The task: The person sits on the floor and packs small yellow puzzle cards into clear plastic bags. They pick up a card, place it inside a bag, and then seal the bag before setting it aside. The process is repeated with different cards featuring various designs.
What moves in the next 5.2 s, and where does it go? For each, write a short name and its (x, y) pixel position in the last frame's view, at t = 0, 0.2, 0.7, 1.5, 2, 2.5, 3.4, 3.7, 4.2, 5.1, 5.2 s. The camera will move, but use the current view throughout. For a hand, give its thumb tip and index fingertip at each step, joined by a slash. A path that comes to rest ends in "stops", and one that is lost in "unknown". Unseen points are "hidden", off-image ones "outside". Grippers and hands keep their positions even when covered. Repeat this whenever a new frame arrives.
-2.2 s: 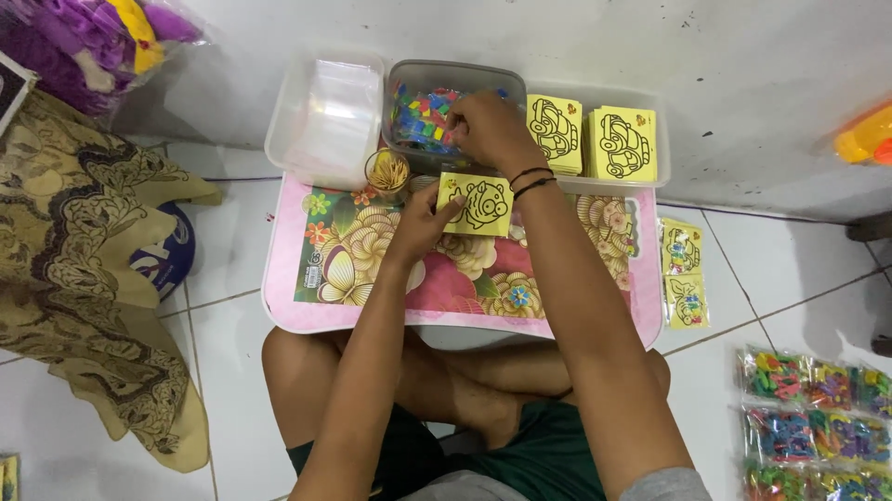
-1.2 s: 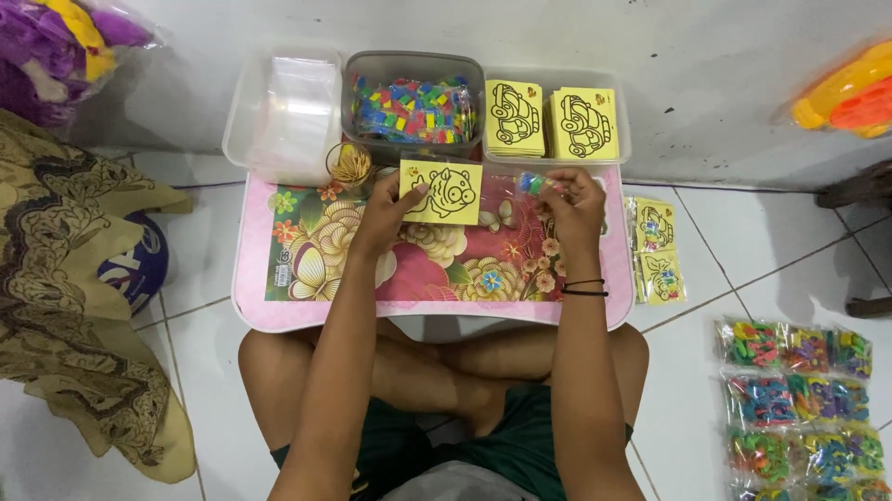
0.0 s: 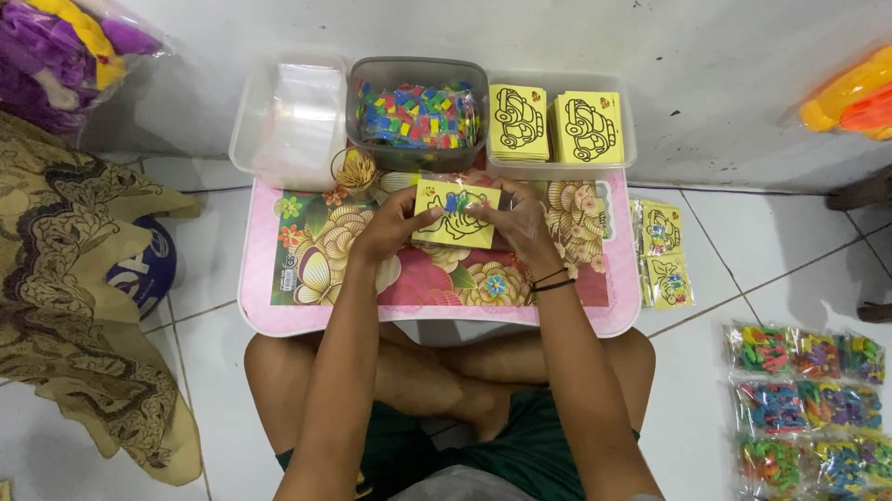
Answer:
yellow cartoon card in clear bag: (456, 214) (454, 216) (455, 216) (456, 215) (457, 216) (450, 207) (448, 200) (446, 196) (446, 197) (449, 202) (449, 203)
strip of colored packets: (464, 202) (458, 206) (456, 204) (450, 203) (448, 199) (439, 190) (434, 185) (434, 181) (435, 182) stops
strip of colored packets: hidden hidden hidden hidden hidden hidden hidden hidden (394, 105) (504, 207) (493, 211)
left hand: (439, 210)/(440, 205) (440, 209)/(439, 208) (441, 209)/(440, 208) (427, 203)/(440, 197) (433, 204)/(445, 198) (423, 191)/(438, 186) stops
right hand: (456, 206)/(473, 202) (448, 209)/(473, 209) (455, 209)/(462, 200) (456, 212)/(470, 203) (455, 208)/(472, 206) (490, 185)/(492, 191) (453, 126)/(445, 117) (396, 124)/(388, 114) (397, 121)/(394, 109) (514, 210)/(517, 197) (502, 215)/(507, 197)

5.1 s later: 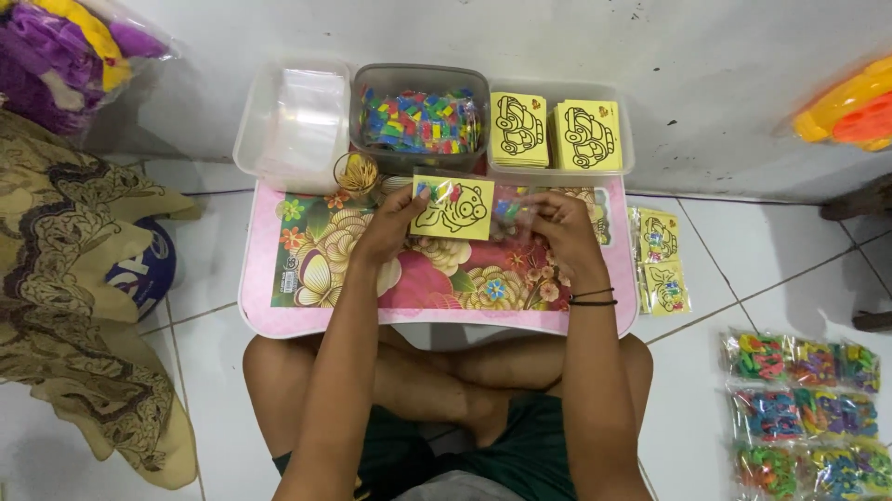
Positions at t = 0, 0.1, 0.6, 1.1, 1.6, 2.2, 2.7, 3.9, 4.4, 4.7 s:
strip of colored packets: (506, 212) (495, 216) (464, 212) (451, 221) (448, 219) (446, 222) (445, 225) (452, 228) (458, 227) (500, 216)
left hand: (423, 193)/(439, 187) (422, 194)/(440, 186) (423, 195)/(439, 185) (426, 198)/(442, 191) (443, 219)/(442, 202) (443, 218)/(442, 204) (439, 215)/(442, 207) (439, 217)/(440, 204) stops
right hand: (516, 215)/(519, 202) (505, 220)/(509, 202) (481, 214)/(508, 200) (476, 226)/(483, 210) (468, 222)/(473, 209) (465, 231)/(469, 204) (462, 235)/(466, 204) (468, 207)/(475, 204) (473, 227)/(480, 200) (520, 217)/(527, 194)

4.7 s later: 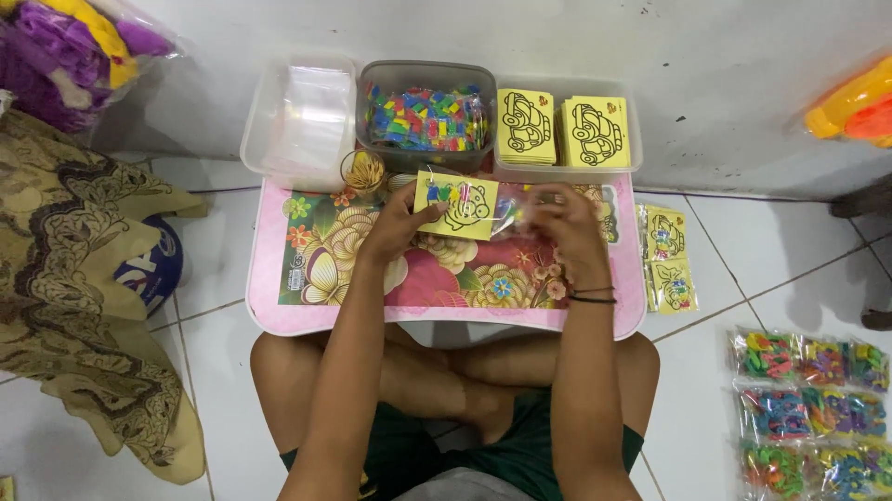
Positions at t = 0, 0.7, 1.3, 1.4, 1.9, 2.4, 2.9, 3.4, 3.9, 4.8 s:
strip of colored packets: (506, 213) (458, 100) hidden hidden hidden hidden hidden hidden hidden hidden
thin wooden stick: hidden hidden hidden hidden (503, 162) (510, 210) (480, 203) (471, 200) (464, 199) hidden
right hand: (527, 214)/(533, 190) (471, 116)/(463, 84) (389, 180)/(383, 186) (390, 178)/(384, 180) (511, 156)/(515, 151) (528, 206)/(528, 201) (482, 201)/(498, 206) (482, 201)/(483, 195) (509, 187)/(490, 212) (503, 194)/(478, 194)

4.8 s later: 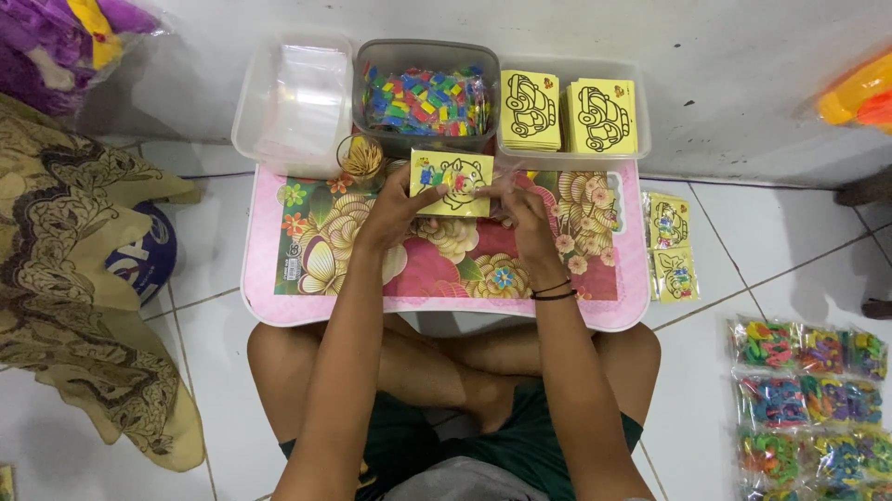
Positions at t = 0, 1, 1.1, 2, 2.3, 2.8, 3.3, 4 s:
left hand: (444, 188)/(440, 178) (445, 187)/(439, 176) (446, 187)/(439, 176) (449, 204)/(448, 185) (450, 205)/(449, 184) (450, 201)/(449, 182) (446, 202)/(450, 178) (445, 196)/(448, 182)
right hand: (507, 186)/(481, 185) (503, 198)/(498, 204) (513, 198)/(497, 204) (470, 208)/(462, 186) (468, 211)/(466, 192) (460, 214)/(463, 189) stops

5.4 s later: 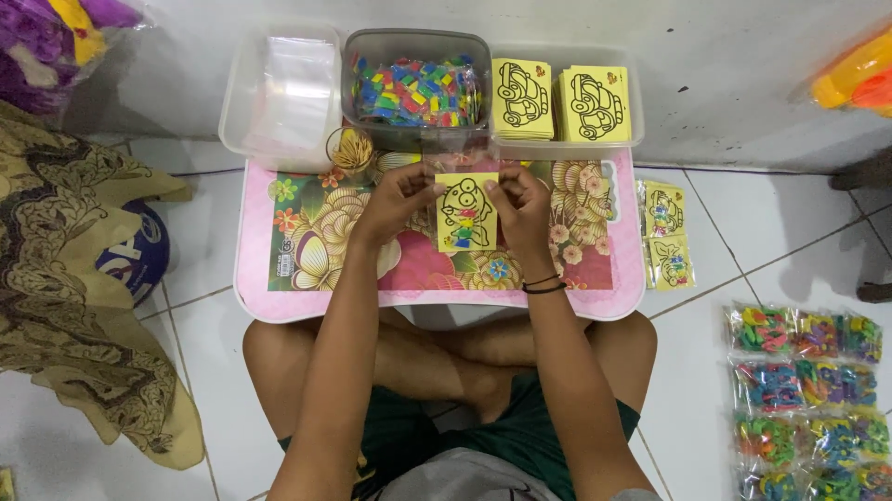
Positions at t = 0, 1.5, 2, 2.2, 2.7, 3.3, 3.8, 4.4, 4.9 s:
yellow cartoon card in clear bag: (466, 212) (470, 209) (462, 201) (463, 196) (474, 185) (660, 193) (693, 203) (669, 202) (665, 203)
strip of colored packets: (464, 230) (461, 225) (455, 216) (456, 213) (465, 201) (636, 211) (679, 211) (654, 213) (657, 219)
left hand: (442, 187)/(443, 182) (445, 190)/(443, 188) (437, 174)/(432, 181) (434, 173)/(432, 176) (429, 167)/(437, 169) (417, 169)/(423, 171) (425, 172)/(431, 173) (415, 170)/(421, 170) (423, 166)/(431, 167)
right hand: (488, 179)/(491, 185) (490, 176)/(491, 181) (488, 181)/(500, 156) (486, 180)/(485, 174) (502, 178)/(498, 169) (694, 190)/(695, 180) (720, 210)/(721, 192) (693, 210)/(687, 195) (722, 195)/(742, 170)

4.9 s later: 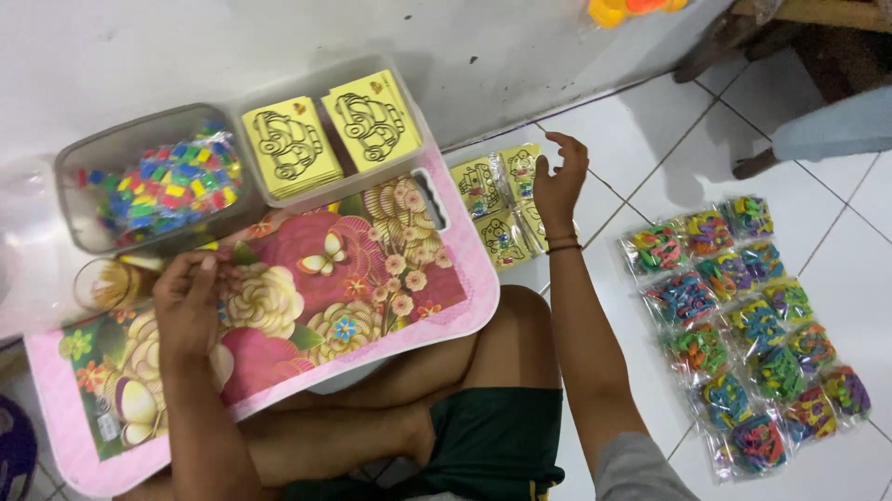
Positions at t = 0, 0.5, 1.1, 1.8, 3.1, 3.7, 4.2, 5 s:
empty clear plastic bag: hidden hidden hidden outside (228, 310) (230, 292) (244, 292) (239, 290)
left hand: (209, 261)/(221, 256) (168, 282)/(178, 279) (196, 270)/(191, 258) (253, 266)/(231, 233) (161, 292)/(218, 288) (208, 300)/(209, 295) (227, 302)/(235, 306) (236, 301)/(232, 303)
right hand: (541, 164)/(544, 137) (248, 257)/(221, 244) outside outside/(4, 280) (252, 280)/(252, 269) (243, 276)/(247, 252) (254, 273)/(260, 247) (242, 293)/(233, 272)

